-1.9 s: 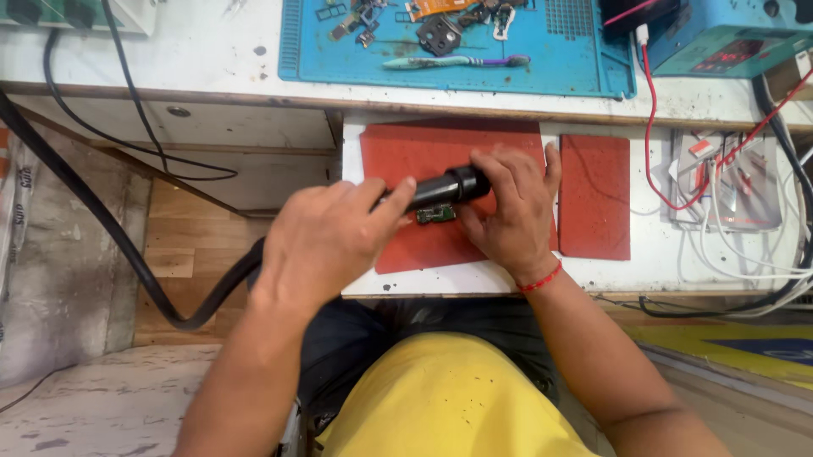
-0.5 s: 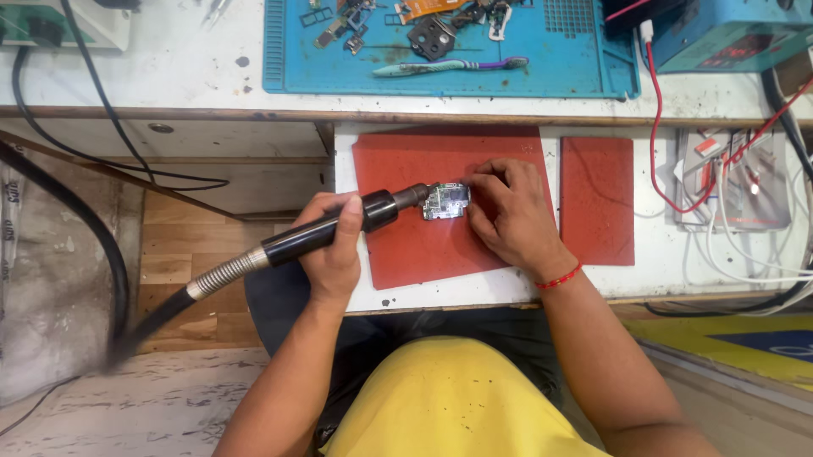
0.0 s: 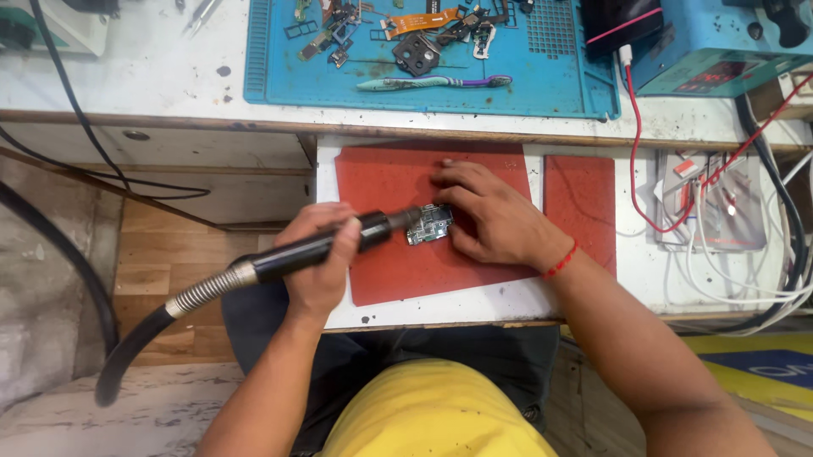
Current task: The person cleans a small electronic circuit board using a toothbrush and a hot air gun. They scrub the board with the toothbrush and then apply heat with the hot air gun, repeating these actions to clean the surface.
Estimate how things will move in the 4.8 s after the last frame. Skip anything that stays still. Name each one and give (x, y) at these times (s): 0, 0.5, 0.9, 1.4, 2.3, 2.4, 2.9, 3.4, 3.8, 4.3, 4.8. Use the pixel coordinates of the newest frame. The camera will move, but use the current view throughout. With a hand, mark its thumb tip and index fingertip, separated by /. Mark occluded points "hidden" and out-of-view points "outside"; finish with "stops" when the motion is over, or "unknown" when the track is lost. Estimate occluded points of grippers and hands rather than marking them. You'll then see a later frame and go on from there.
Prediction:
black hot air gun: (309, 251) (306, 264) (303, 264) (320, 259) (318, 275) (330, 277) (308, 264) (307, 266) (300, 264) (310, 266) (327, 275)
small green circuit board: (429, 223) (427, 224) (433, 221) (442, 217) (428, 211) (428, 212) (426, 208) (423, 203) (426, 203) (434, 201) (432, 200)
left hand: (354, 224)/(351, 214) (357, 235)/(352, 225) (351, 232)/(348, 229) (362, 225)/(355, 213) (364, 243)/(357, 236) (375, 248)/(364, 236) (348, 224)/(335, 215) (357, 236)/(346, 224) (339, 225)/(325, 217) (356, 236)/(344, 227) (379, 251)/(366, 233)
right hand: (455, 226)/(439, 198) (452, 225)/(441, 199) (461, 224)/(451, 199) (465, 223)/(453, 192) (458, 213)/(443, 187) (458, 215)/(441, 189) (452, 211)/(443, 183) (455, 210)/(444, 181) (457, 207)/(446, 180) (456, 216)/(431, 183) (456, 219)/(432, 183)

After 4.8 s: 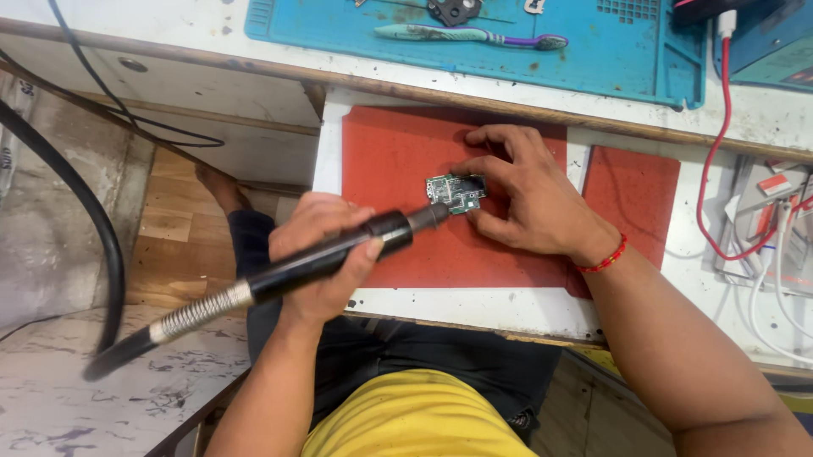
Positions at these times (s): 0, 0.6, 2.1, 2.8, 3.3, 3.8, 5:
black hot air gun: (318, 260) (305, 248) (312, 259) (313, 260) (304, 249) (297, 248) (317, 260)
small green circuit board: (456, 192) (460, 199) (456, 198) (453, 203) (443, 208) (440, 209) (443, 201)
left hand: (381, 242)/(370, 219) (361, 218)/(348, 203) (371, 230)/(357, 210) (373, 233)/(356, 211) (360, 214)/(343, 197) (353, 218)/(338, 200) (385, 245)/(366, 216)
right hand: (480, 217)/(460, 171) (486, 218)/(463, 176) (479, 214)/(460, 172) (485, 207)/(477, 173) (476, 213)/(466, 179) (474, 214)/(467, 180) (479, 212)/(473, 180)

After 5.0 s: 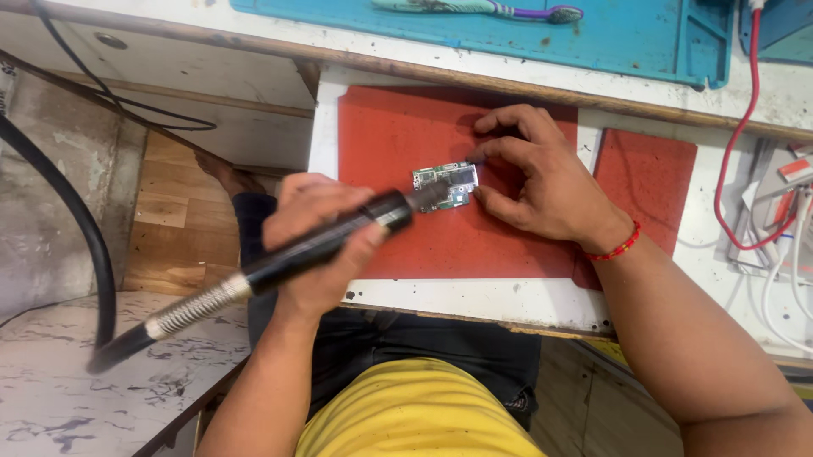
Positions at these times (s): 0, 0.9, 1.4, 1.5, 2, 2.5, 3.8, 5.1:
black hot air gun: (315, 246) (303, 252) (313, 256) (299, 241) (292, 237) (288, 235) (314, 247) (299, 255)
small green circuit board: (446, 184) (460, 177) (460, 175) (458, 178) (459, 181) (456, 182) (450, 184) (461, 181)
left hand: (386, 230)/(366, 199) (368, 231)/(357, 208) (382, 240)/(370, 211) (351, 205)/(336, 190) (346, 201)/(331, 184) (353, 215)/(339, 194) (379, 225)/(362, 199) (360, 227)/(347, 206)

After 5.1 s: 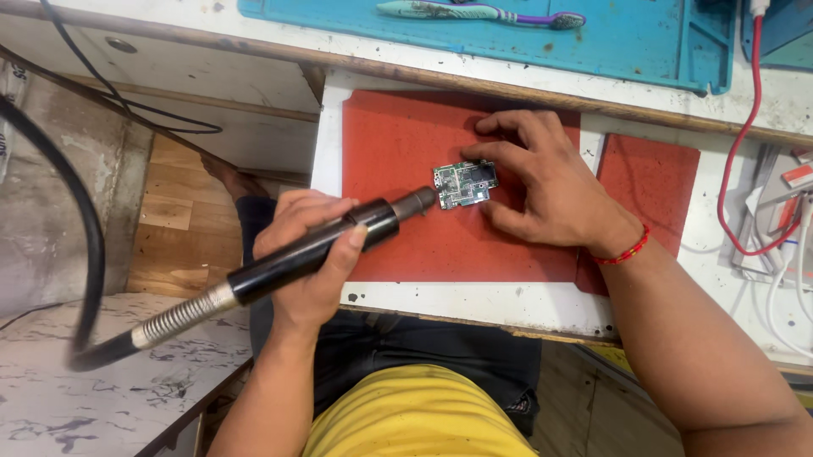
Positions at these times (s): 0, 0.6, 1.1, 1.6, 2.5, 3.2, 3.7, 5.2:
small green circuit board: (464, 183) (463, 177) (461, 181) (459, 186) (456, 188) (455, 184) (445, 190) (457, 177)
left hand: (363, 228)/(350, 208) (360, 215)/(342, 200) (361, 221)/(348, 201) (375, 238)/(365, 218) (363, 219)/(346, 202) (367, 217)/(347, 193) (378, 230)/(360, 207) (354, 208)/(335, 194)
right hand: (494, 205)/(472, 151) (483, 198)/(470, 150) (481, 202)/(471, 158) (489, 207)/(468, 164) (487, 208)/(470, 161) (484, 203)/(472, 155) (480, 201)/(471, 161) (490, 187)/(486, 151)

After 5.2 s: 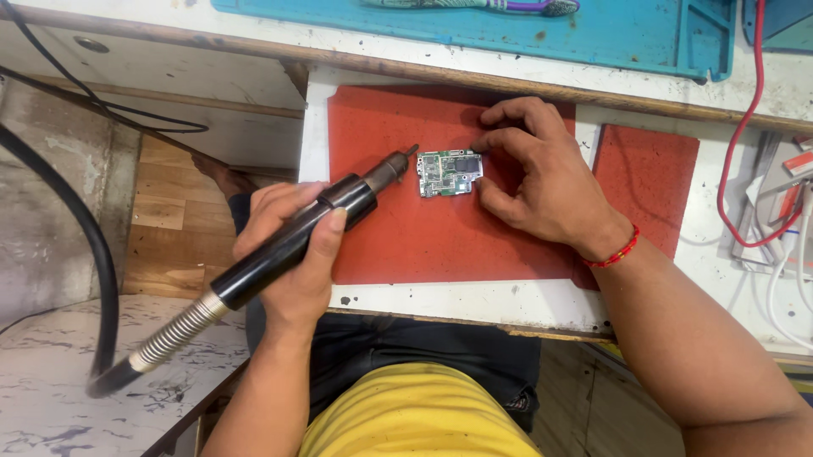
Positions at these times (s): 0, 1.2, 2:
black hot air gun: (285, 248) (285, 250) outside
left hand: (342, 209)/(322, 194) (354, 227)/(339, 203) outside/(21, 41)
right hand: (484, 182)/(479, 145) (477, 198)/(453, 154) (484, 173)/(560, 75)

